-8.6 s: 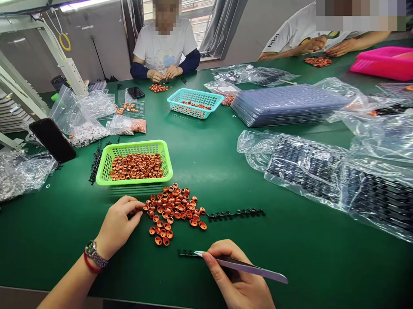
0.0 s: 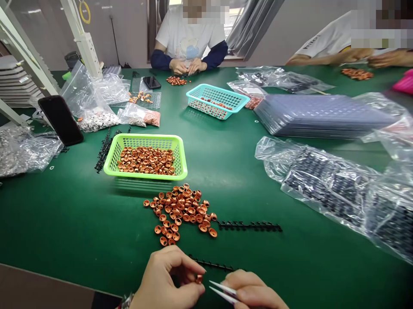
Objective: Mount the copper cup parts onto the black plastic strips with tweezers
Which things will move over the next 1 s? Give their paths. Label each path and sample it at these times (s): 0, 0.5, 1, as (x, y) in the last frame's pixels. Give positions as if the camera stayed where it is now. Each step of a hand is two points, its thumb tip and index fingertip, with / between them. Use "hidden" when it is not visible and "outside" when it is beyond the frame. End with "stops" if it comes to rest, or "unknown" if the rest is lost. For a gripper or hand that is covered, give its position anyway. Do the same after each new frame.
left hand: (199, 289)/(207, 278) (169, 227)/(174, 221) (144, 203)/(147, 205)

